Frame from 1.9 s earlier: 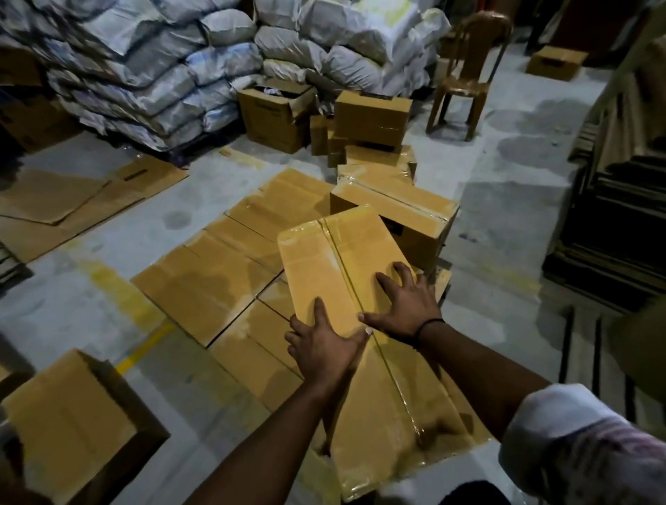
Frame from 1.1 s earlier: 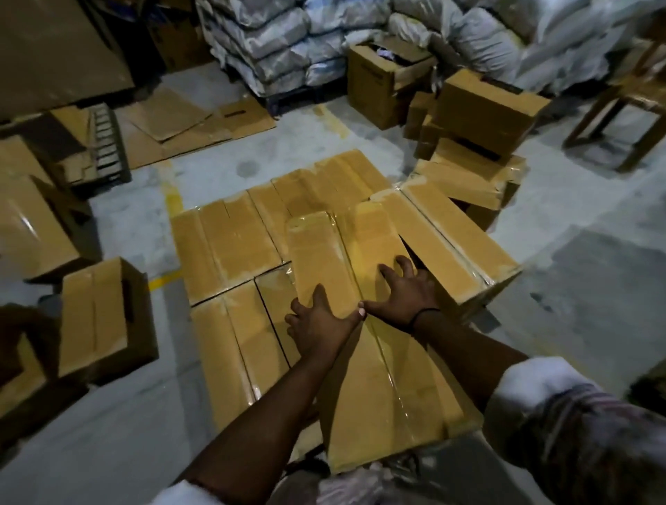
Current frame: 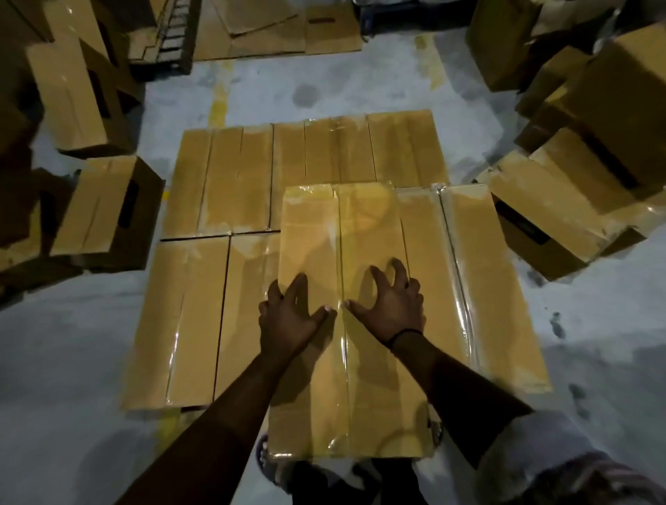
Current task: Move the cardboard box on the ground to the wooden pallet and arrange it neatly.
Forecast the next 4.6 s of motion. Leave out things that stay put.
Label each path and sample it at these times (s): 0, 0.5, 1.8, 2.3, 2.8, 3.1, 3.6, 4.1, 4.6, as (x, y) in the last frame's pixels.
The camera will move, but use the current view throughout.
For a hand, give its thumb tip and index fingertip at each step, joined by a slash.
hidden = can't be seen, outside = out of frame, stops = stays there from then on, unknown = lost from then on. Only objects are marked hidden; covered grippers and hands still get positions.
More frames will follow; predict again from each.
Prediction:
cardboard box with yellowish tape: (343, 310) (348, 294) (351, 303) (350, 295) (351, 291) (348, 296) (330, 336) (318, 366) (318, 366)
left hand: (330, 307)/(300, 273) (332, 379)/(303, 331) (312, 373)/(305, 346) (315, 359)/(290, 320) (309, 343)/(302, 322) (303, 405)/(295, 372) (279, 451)/(263, 399) (194, 480)/(173, 425) outside
right hand: (349, 304)/(375, 270) (394, 382)/(407, 327) (429, 390)/(414, 357) (401, 372)/(412, 333) (387, 346)/(405, 313) (390, 406)/(405, 364) (352, 452)/(370, 396) (242, 455)/(245, 383) outside/(7, 465)

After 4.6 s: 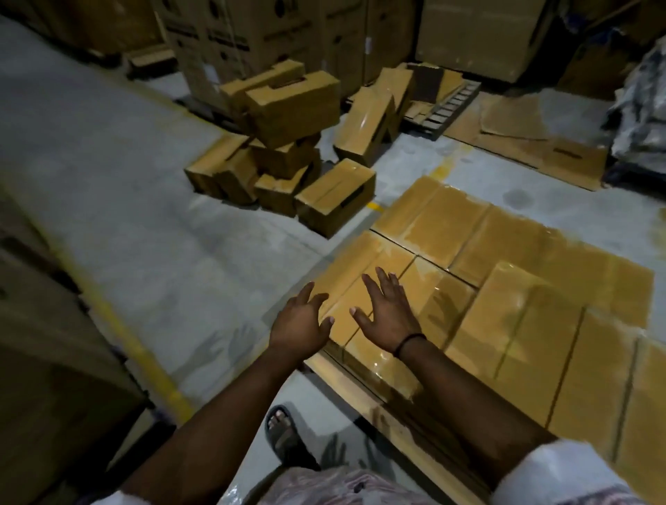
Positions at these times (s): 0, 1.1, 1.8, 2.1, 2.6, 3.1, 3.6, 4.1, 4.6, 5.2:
cardboard box with clear tape: (335, 196) (335, 196) (335, 196) (335, 196) (335, 196) (335, 196) (335, 185) (327, 142) (310, 152) (302, 216)
left hand: (333, 316)/(326, 292) (222, 170)/(224, 163) (240, 126)/(244, 124) (252, 110)/(258, 109) (288, 124)/(292, 125) (331, 169)/(331, 167) (335, 167)/(334, 161) (319, 115)/(321, 113) (296, 117)/(308, 109) (286, 176)/(301, 160)
right hand: (354, 305)/(365, 271) (240, 165)/(255, 152) (258, 130)/(273, 125) (267, 112)/(283, 108) (306, 128)/(320, 133) (336, 179)/(350, 176) (336, 172)/(349, 175) (326, 117)/(344, 120) (303, 117)/(330, 120) (294, 179)/(325, 185)

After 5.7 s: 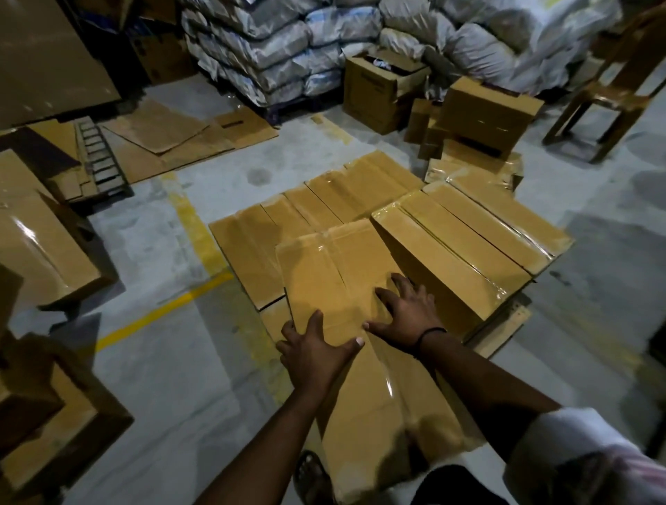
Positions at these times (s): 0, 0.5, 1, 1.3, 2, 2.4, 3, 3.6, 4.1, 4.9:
cardboard box with clear tape: (366, 349) (395, 296) (405, 291) (415, 292) (416, 289) (417, 288) (417, 287) (418, 286) (414, 283) (411, 282)
left hand: (364, 335)/(320, 311) (395, 280)/(362, 277) (442, 333)/(401, 333) (465, 369)/(414, 341) (446, 366)/(411, 339) (445, 368)/(412, 340) (438, 368)/(410, 339) (429, 328)/(396, 326) (407, 316)/(379, 316) (383, 290)/(356, 290)
right hand: (367, 323)/(379, 288) (401, 277)/(403, 256) (471, 328)/(451, 294) (486, 337)/(462, 304) (480, 331)/(459, 303) (485, 326)/(459, 303) (481, 316)/(462, 304) (457, 305)/(449, 285) (435, 296)/(432, 271) (407, 277)/(405, 249)

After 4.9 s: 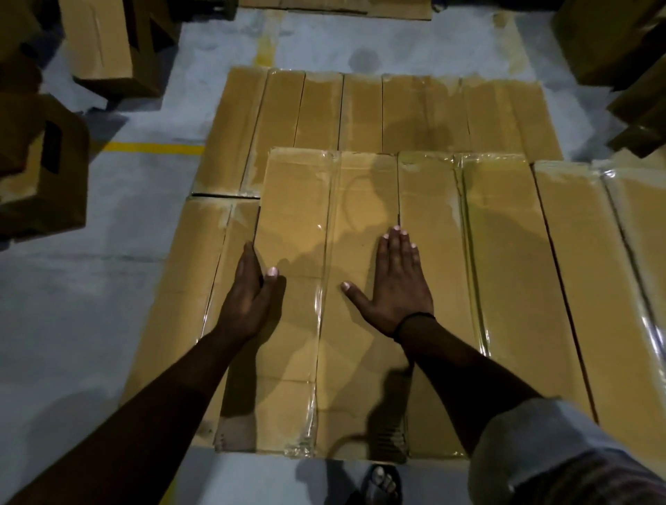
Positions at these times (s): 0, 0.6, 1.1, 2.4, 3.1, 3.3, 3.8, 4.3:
cardboard box with clear tape: (323, 292) (321, 287) (321, 293) (253, 272) stops
right hand: (346, 280)/(391, 235) (345, 218)/(388, 178) (342, 231)/(386, 195) outside outside outside outside outside

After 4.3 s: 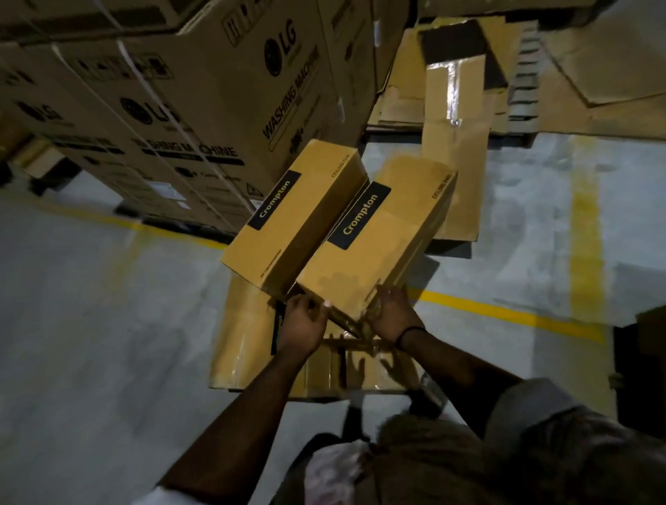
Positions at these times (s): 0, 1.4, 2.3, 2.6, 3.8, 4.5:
Crompton box with wide yellow tape: (377, 239) (420, 255) (440, 294) (453, 289) outside outside
left hand: (329, 298)/(316, 297) (352, 300)/(352, 284) (439, 313)/(414, 260) (450, 327)/(421, 263) outside outside
right hand: (364, 308)/(379, 282) (409, 303)/(438, 270) (435, 315)/(475, 300) (448, 323)/(491, 306) outside outside

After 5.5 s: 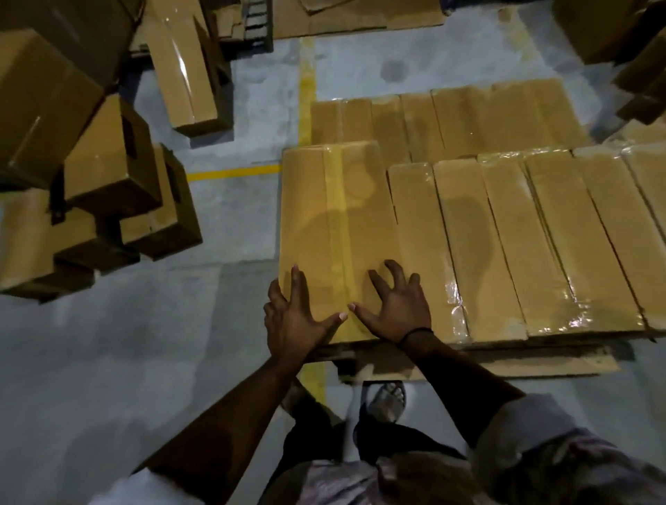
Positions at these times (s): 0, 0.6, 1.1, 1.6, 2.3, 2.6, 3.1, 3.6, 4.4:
Crompton box with wide yellow tape: (339, 244) (353, 260) (348, 273) (351, 276) (349, 272) (352, 267) (355, 260) (349, 249) (349, 249)
left hand: (347, 312)/(293, 266) (357, 353)/(318, 298) (342, 362)/(317, 304) (342, 361)/(318, 302) (337, 325)/(300, 294) (317, 272)/(301, 258) (325, 266)/(303, 249) (328, 220)/(309, 205) (329, 222)/(309, 216)
right hand: (355, 305)/(375, 273) (367, 347)/(382, 306) (375, 350)/(391, 303) (375, 347)/(390, 302) (375, 336)/(388, 297) (374, 299)/(394, 268) (365, 251)/(389, 221) (362, 227)/(385, 197) (358, 234)/(377, 211)

